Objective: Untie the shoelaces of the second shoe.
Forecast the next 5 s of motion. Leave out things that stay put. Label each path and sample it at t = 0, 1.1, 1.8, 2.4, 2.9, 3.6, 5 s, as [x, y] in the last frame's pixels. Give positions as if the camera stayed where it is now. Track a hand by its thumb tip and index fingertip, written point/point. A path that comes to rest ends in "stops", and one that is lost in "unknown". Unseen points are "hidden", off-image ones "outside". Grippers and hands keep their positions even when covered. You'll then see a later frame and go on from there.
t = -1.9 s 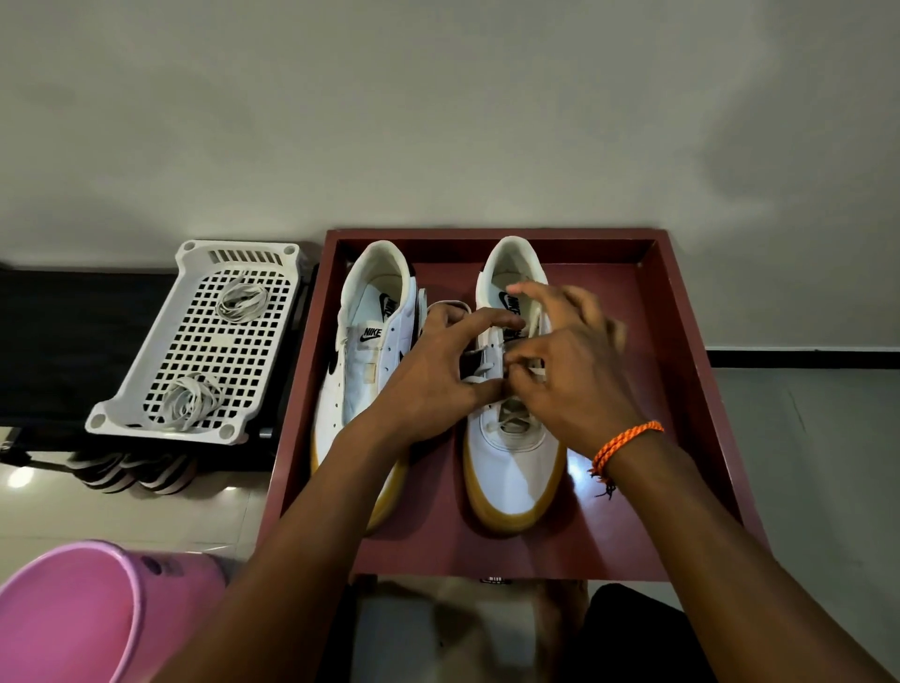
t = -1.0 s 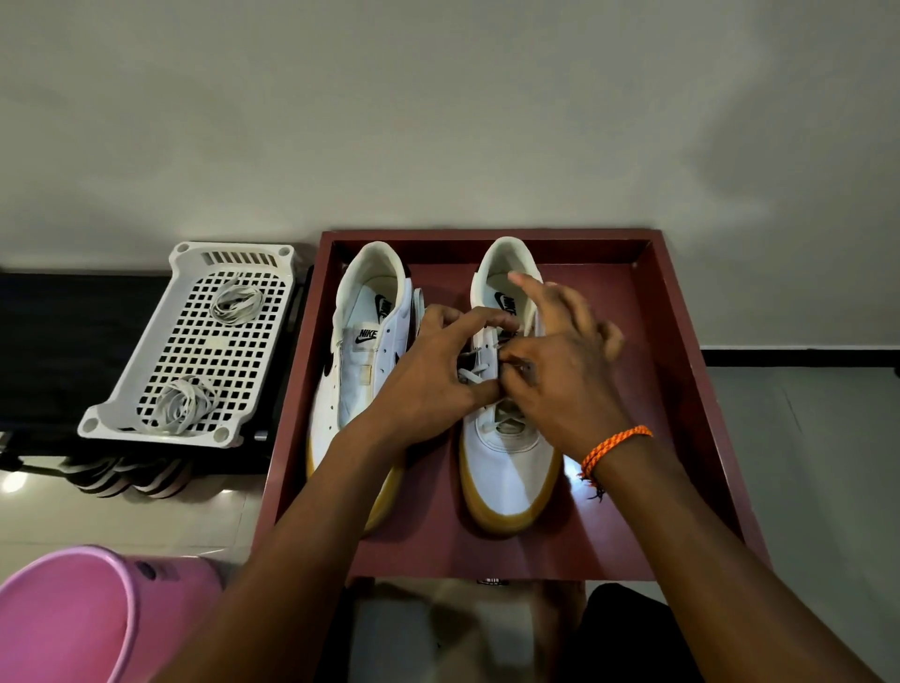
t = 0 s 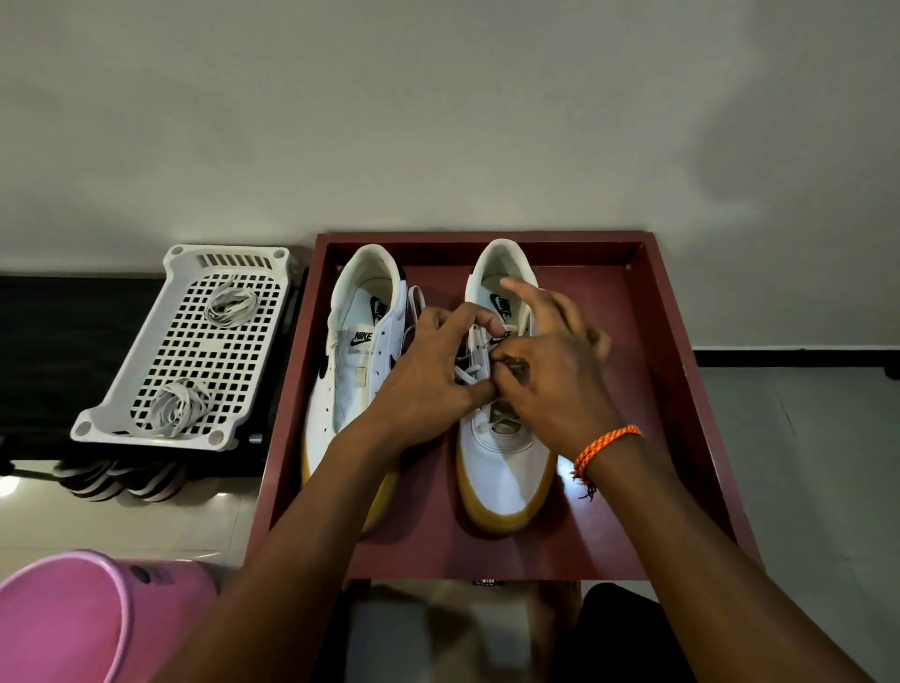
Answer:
white Nike sneaker with gum sole: [503, 391] [506, 389] [507, 388] [508, 390] [507, 389] [507, 390] [506, 437]
white shoelace: [498, 375] [503, 374] [518, 370] [509, 376] [508, 375] [502, 376] [503, 447]
left hand: [503, 382]/[501, 327] [505, 383]/[500, 328] [498, 384]/[499, 328] [505, 381]/[501, 327] [500, 384]/[497, 327] [505, 380]/[497, 327] [483, 455]/[506, 414]
right hand: [494, 372]/[488, 374] [507, 364]/[500, 362] [554, 324]/[550, 334] [519, 346]/[512, 352] [523, 344]/[523, 348] [501, 365]/[497, 362] [493, 471]/[512, 364]

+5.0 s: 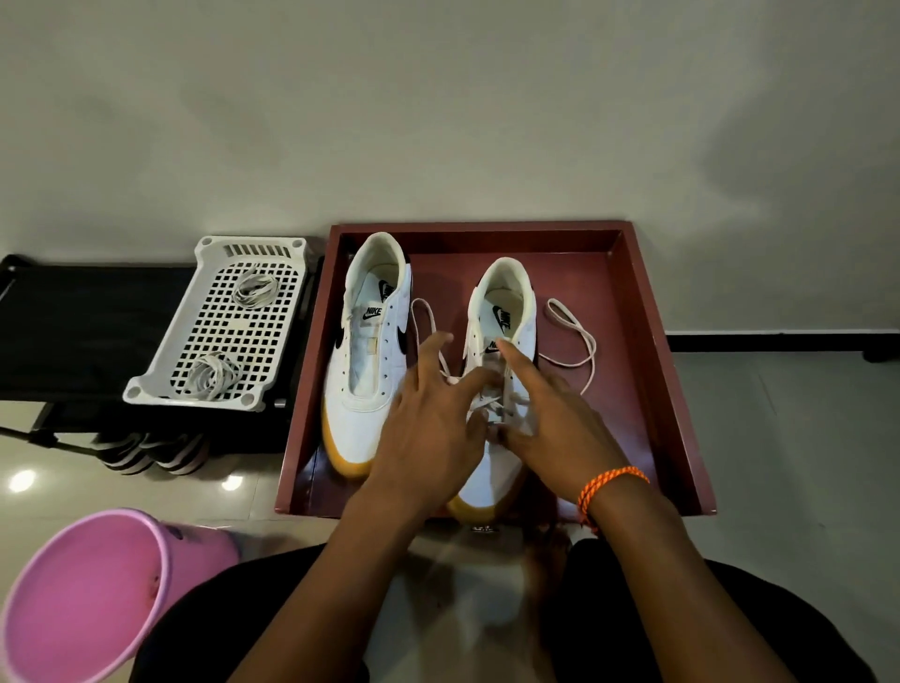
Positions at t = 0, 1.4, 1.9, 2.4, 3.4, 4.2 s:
white shoelace: [495, 401] [509, 373] [507, 378] [509, 379] [507, 380] [495, 375]
left hand: [478, 408]/[497, 373] [513, 366]/[514, 349] [497, 359]/[499, 368] [500, 373]/[506, 365] [495, 367]/[507, 362] [476, 334]/[489, 329]
right hand: [487, 422]/[502, 329] [510, 375]/[503, 319] [503, 394]/[509, 329] stops

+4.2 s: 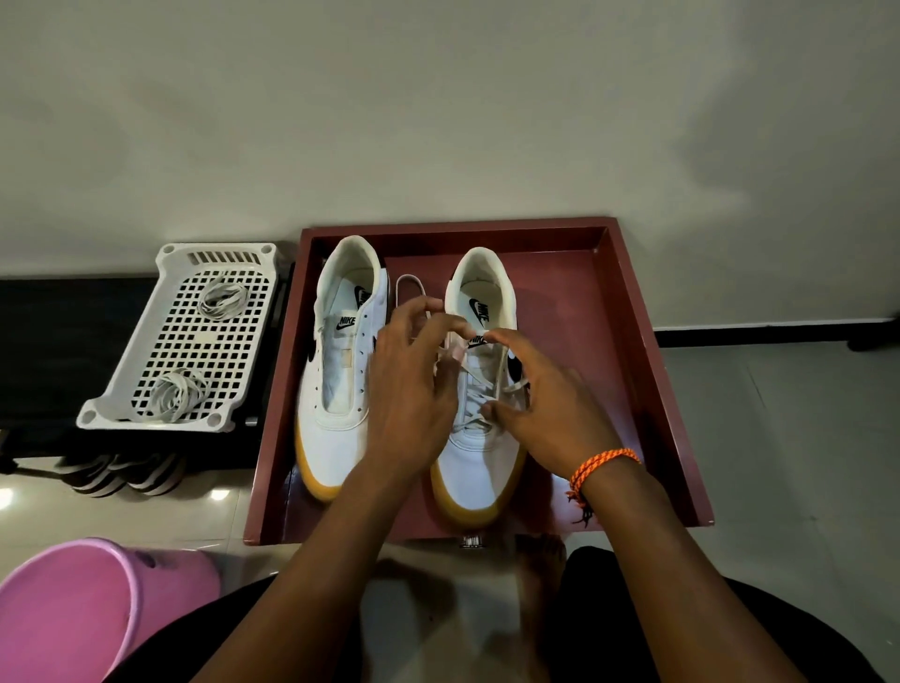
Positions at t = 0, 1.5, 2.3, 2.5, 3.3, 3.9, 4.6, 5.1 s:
left hand: [455, 343]/[469, 336] [468, 353]/[474, 348] [480, 368]/[479, 365] [472, 355]/[476, 348] [465, 337]/[473, 374] [444, 374]/[471, 332] [476, 416]/[475, 356] [480, 414]/[471, 332]
right hand: [481, 405]/[488, 326] [481, 405]/[485, 329] [480, 405]/[484, 330] [482, 405]/[484, 330] [485, 405]/[487, 330] [477, 394]/[471, 389] [486, 383]/[482, 380] [488, 380]/[487, 387]

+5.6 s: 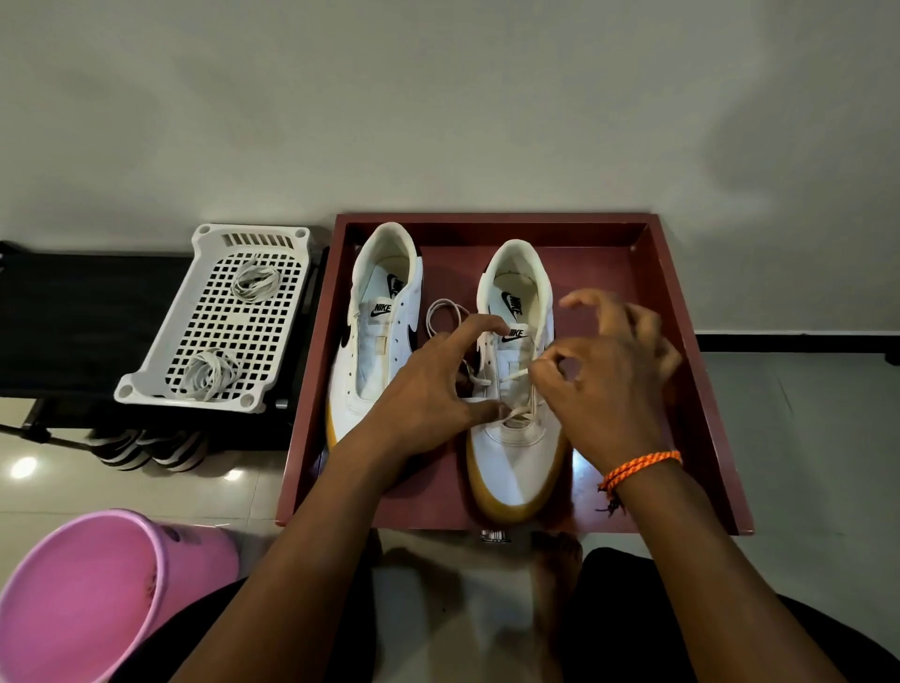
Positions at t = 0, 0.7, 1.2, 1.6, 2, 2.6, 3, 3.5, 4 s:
right hand: [538, 362]/[536, 378] [510, 382]/[500, 388] [513, 376]/[506, 381] [528, 366]/[532, 374] [519, 380]/[518, 387] [519, 375]/[517, 388] [504, 391]/[499, 402] stops

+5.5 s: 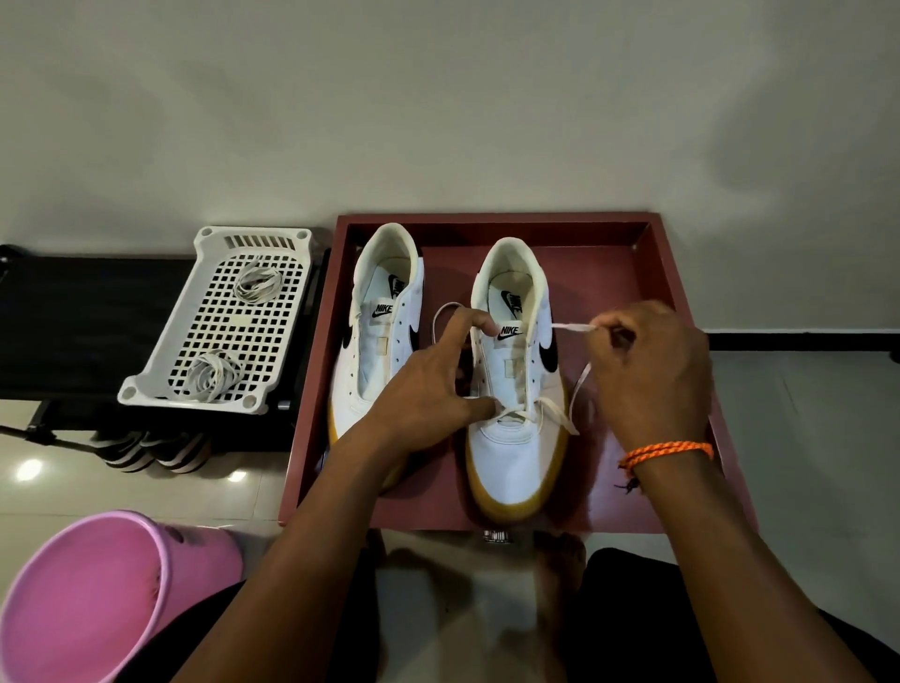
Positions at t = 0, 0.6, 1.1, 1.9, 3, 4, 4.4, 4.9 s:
white Nike sneaker with gum sole: [513, 382] [510, 366] stops
white shoelace: [550, 401] [510, 396] [518, 392] stops
left hand: [502, 406]/[492, 332] [503, 380]/[510, 324] [524, 385]/[522, 381] [523, 375]/[521, 376] [521, 384]/[519, 380] [521, 376]/[522, 375] [519, 379]/[526, 372] [515, 376]/[517, 375]
right hand: [606, 327]/[590, 333] [516, 409]/[511, 332] [521, 389]/[518, 317] [522, 381]/[525, 334] [517, 391]/[520, 332] stops

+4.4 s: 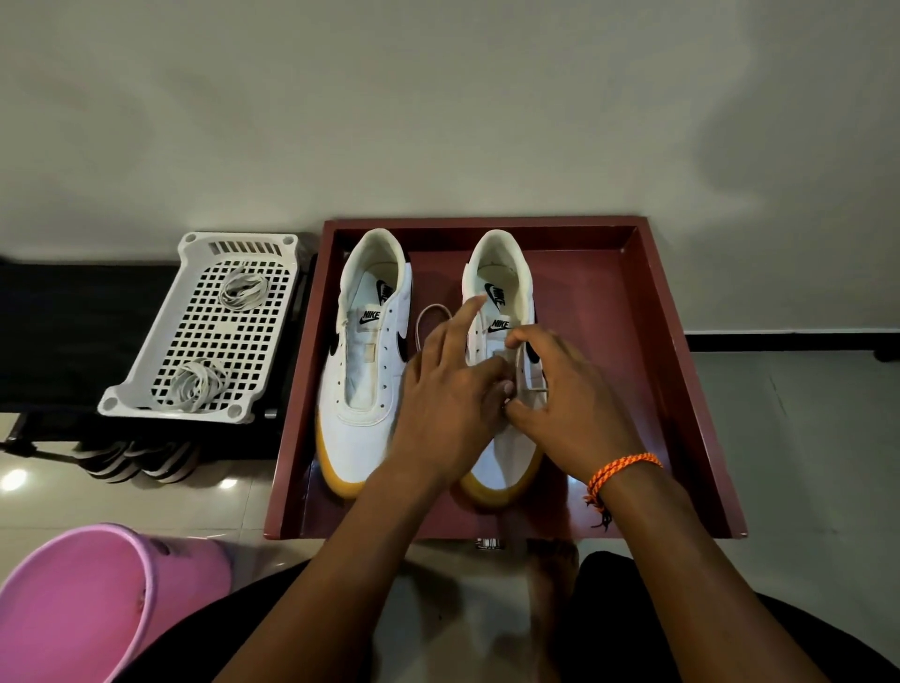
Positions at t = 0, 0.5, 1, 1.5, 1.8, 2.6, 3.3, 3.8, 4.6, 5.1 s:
white shoelace: [506, 394] [505, 395] [505, 393] [499, 393] [482, 391] [501, 395] [491, 383] [482, 391] stops
left hand: [507, 385]/[514, 378] [503, 382]/[505, 381] [504, 376]/[507, 377] [497, 376]/[503, 372] [464, 330]/[472, 344] [503, 375]/[501, 377] [481, 334]/[479, 351] [462, 326]/[472, 362] [445, 321]/[467, 308] [446, 342]/[461, 319]
right hand: [508, 398]/[508, 339] [508, 403]/[505, 343] [507, 402]/[506, 345] [508, 403]/[507, 343] [507, 405]/[507, 345] [505, 400]/[508, 341] [507, 403]/[510, 344] [506, 404]/[509, 345] [499, 385]/[490, 372] [469, 406]/[481, 389]

